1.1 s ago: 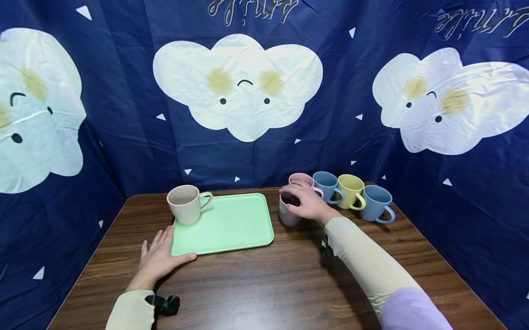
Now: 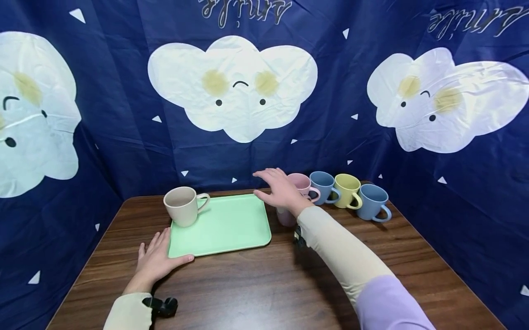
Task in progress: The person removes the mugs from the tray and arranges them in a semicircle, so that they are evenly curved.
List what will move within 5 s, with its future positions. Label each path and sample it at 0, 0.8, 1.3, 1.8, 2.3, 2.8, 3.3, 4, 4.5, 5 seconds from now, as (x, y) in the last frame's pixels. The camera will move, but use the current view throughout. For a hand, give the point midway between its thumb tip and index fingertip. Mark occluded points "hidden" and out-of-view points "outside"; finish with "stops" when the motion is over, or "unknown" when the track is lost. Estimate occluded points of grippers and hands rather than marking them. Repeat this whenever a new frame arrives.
beige mug: (182, 206) (182, 206) (182, 206) (182, 206) (184, 207) (190, 210) (198, 209) (230, 208) (250, 211) (271, 216)
right hand: (246, 185) (209, 188) (200, 192) (194, 197) (192, 205) (199, 208) (209, 207) (242, 206) (263, 208) (283, 213)

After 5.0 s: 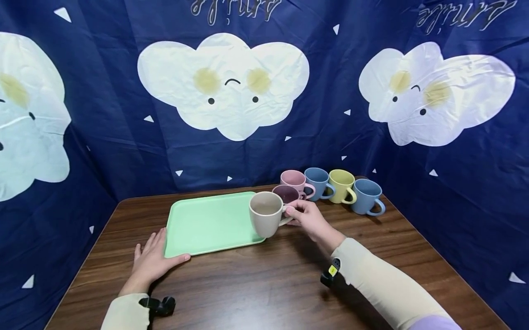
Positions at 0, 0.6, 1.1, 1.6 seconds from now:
beige mug: (266, 214) (284, 221) (291, 224) (294, 225)
right hand: (279, 210) (296, 217) (301, 221) (304, 223)

